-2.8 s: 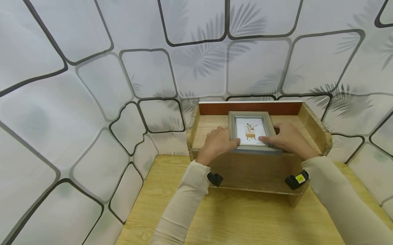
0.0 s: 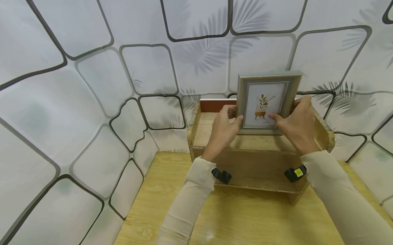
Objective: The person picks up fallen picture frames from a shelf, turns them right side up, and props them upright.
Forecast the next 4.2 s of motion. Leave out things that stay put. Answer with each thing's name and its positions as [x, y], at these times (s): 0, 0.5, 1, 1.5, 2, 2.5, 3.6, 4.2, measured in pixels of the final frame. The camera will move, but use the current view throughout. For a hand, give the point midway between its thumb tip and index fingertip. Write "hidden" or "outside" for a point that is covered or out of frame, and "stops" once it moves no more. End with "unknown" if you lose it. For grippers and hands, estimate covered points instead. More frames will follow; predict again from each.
left hand: [239, 111] [239, 109] [239, 109] [239, 113] [242, 115] [246, 117] [244, 115] [252, 126]
right hand: [281, 109] [283, 76] [246, 81] [247, 83] [249, 86] [251, 86] stops

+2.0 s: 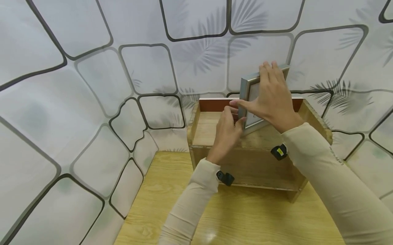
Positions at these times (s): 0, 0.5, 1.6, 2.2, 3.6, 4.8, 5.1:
gray picture frame with plant print: [261, 101] [258, 101] [258, 102] [260, 102] [248, 104] stops
left hand: [241, 114] [245, 116] [242, 114] [251, 125] [232, 125] [255, 125] [253, 124]
right hand: [247, 85] [250, 85] [252, 84] [252, 87] [235, 88] [239, 67] [243, 67]

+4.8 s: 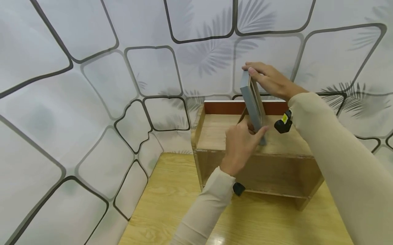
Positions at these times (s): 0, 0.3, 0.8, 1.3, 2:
gray picture frame with plant print: [254, 107] [254, 107] [259, 104] [264, 103] [267, 102]
left hand: [261, 129] [259, 128] [252, 127] [247, 124] [245, 119]
right hand: [245, 69] [249, 69] [258, 70] [268, 69] [275, 67]

